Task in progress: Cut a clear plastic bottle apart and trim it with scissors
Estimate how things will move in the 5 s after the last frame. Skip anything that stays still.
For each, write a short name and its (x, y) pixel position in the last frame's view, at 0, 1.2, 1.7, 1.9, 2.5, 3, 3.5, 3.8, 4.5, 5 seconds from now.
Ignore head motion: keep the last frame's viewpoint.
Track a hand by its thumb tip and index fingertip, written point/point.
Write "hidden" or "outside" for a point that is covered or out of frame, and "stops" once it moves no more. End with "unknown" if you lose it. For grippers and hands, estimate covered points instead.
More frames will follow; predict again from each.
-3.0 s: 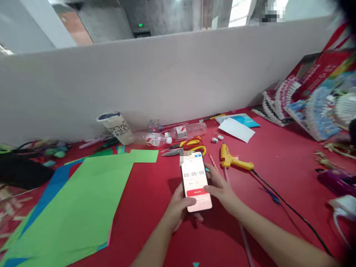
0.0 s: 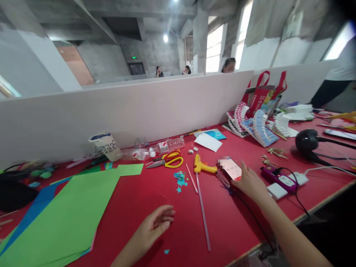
smartphone: (231, 170) (228, 180) stops
clear plastic bottle: (170, 145) (163, 149) (168, 136) (169, 162) (150, 218) (159, 213) (160, 213) (152, 217) (157, 238) (159, 216)
white bottle cap: (151, 150) (151, 150) (152, 134) (154, 133) (170, 181) (180, 188) (182, 190) (172, 177) (156, 177) (175, 191)
red and white bottle label: (164, 147) (162, 149) (166, 135) (165, 151) (152, 214) (154, 218) (155, 220) (153, 213) (155, 211) (156, 225)
left hand: (168, 221)/(173, 210) (164, 189)/(167, 188) (164, 187)/(165, 185) (156, 183)/(158, 178) (154, 227)/(153, 199) (161, 225)/(157, 196) (167, 227)/(161, 201) (162, 221)/(161, 197) (161, 215)/(165, 203) (162, 230)/(158, 198)
right hand: (234, 174)/(236, 166) (168, 148)/(167, 143) (173, 139)/(174, 133) (172, 158)/(173, 151) (170, 200)/(171, 186) (174, 205)/(175, 199) (171, 207)/(169, 195) (172, 204)/(170, 189) (167, 208)/(168, 200) (178, 189)/(181, 193)

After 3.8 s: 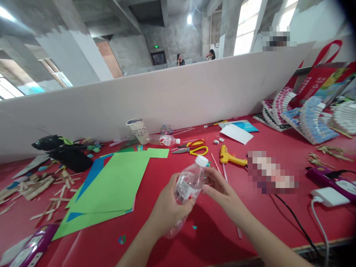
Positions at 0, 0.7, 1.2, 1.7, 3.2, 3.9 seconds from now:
clear plastic bottle: (186, 193) (190, 212) (190, 194) (193, 196) (173, 241) (174, 226)
white bottle cap: (202, 161) (185, 160) (204, 175) (208, 179) (208, 184) (342, 238)
red and white bottle label: (186, 190) (186, 189) (186, 202) (188, 200) (186, 222) (183, 205)
left hand: (191, 200)/(189, 179) (190, 193)/(191, 185) (189, 207)/(185, 179) (191, 208)/(187, 180) (188, 229)/(200, 194) (190, 210)/(191, 188)
right hand: (202, 186)/(199, 172) (196, 189)/(196, 182) (206, 173)/(208, 178) (204, 172)/(204, 169) (210, 187)/(206, 184) (302, 172)/(279, 204)

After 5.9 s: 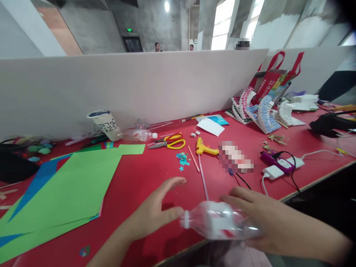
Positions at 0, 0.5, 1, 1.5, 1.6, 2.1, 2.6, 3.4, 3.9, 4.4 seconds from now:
clear plastic bottle: hidden (165, 195) (162, 167) (152, 159) (152, 160) (149, 154) (153, 159) (150, 155) stops
yellow and black utility knife: (167, 139) (167, 139) (167, 139) (163, 137) (163, 138) (163, 127) (168, 149) (164, 167) stops
red and white bottle label: hidden (149, 204) (150, 176) (143, 169) (143, 170) (141, 168) (154, 161) (152, 158) stops
left hand: (181, 211)/(183, 183) (153, 211)/(152, 192) (153, 178)/(148, 165) (146, 173)/(138, 163) (147, 173)/(138, 163) (144, 170)/(137, 163) (144, 165)/(160, 167) (143, 161)/(156, 166) (142, 162)/(152, 165) (144, 162)/(152, 165)

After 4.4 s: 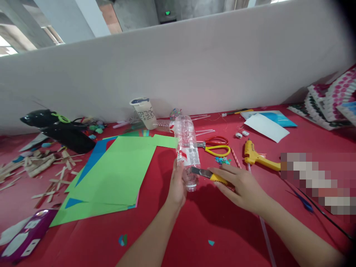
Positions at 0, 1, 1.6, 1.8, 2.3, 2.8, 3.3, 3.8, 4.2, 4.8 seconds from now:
clear plastic bottle: (187, 151) (187, 152) (190, 154) (188, 154) (199, 158) (202, 156) (203, 157) (209, 156) (214, 155) (200, 159)
yellow and black utility knife: (212, 176) (211, 175) (208, 170) (206, 170) (219, 164) (221, 162) (240, 161) (233, 158) (237, 163) (260, 151)
red and white bottle label: (188, 156) (188, 157) (190, 156) (188, 156) (199, 160) (203, 166) (221, 164) (215, 171) (213, 168) (227, 158)
left hand: (182, 161)/(188, 164) (182, 160)/(188, 164) (182, 158)/(192, 166) (182, 158)/(189, 165) (192, 163)/(205, 168) (208, 178)/(199, 162) (191, 171)/(205, 172) (194, 165)/(207, 168) (213, 184)/(203, 166) (186, 165)/(208, 172)
right hand: (218, 182)/(209, 172) (216, 181)/(208, 171) (215, 175)/(207, 166) (214, 176)/(206, 166) (209, 171)/(213, 167) (213, 167)/(212, 166) (226, 156)/(221, 154) (217, 163)/(215, 161) (217, 165)/(215, 163) (244, 146)/(240, 141)

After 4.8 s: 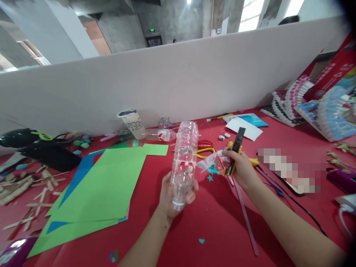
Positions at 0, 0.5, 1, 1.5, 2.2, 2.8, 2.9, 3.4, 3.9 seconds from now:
clear plastic bottle: (185, 163) (183, 165) (181, 162) (179, 159) (176, 158) (179, 160) (180, 161) (183, 161) (192, 164)
yellow and black utility knife: (235, 151) (213, 168) (202, 169) (199, 170) (195, 172) (196, 168) (196, 167) (203, 162) (197, 170)
red and white bottle label: (211, 160) (206, 186) (197, 201) (186, 198) (182, 188) (186, 186) (187, 191) (190, 192) hidden
left hand: (173, 170)/(193, 174) (172, 172)/(192, 173) (175, 171)/(187, 171) (179, 173)/(175, 166) (182, 173)/(173, 168) (181, 172)/(177, 167) (179, 171)/(177, 167) (182, 173)/(178, 168) (199, 182)/(187, 174)
right hand: (223, 147)/(220, 144) (201, 170)/(201, 171) (205, 175)/(202, 171) (206, 174)/(199, 166) (201, 176)/(197, 169) (200, 174)/(198, 168) (199, 172)/(198, 166) (204, 164)/(205, 160) (196, 171)/(197, 166)

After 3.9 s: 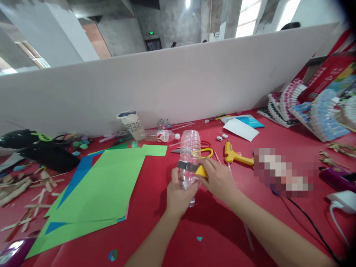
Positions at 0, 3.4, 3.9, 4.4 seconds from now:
clear plastic bottle: (190, 163) hidden hidden (206, 169)
yellow and black utility knife: (195, 169) hidden hidden (220, 158)
left hand: (197, 181)/(186, 173) (208, 224)/(216, 219) (203, 192)/(202, 190) (194, 192)/(197, 186)

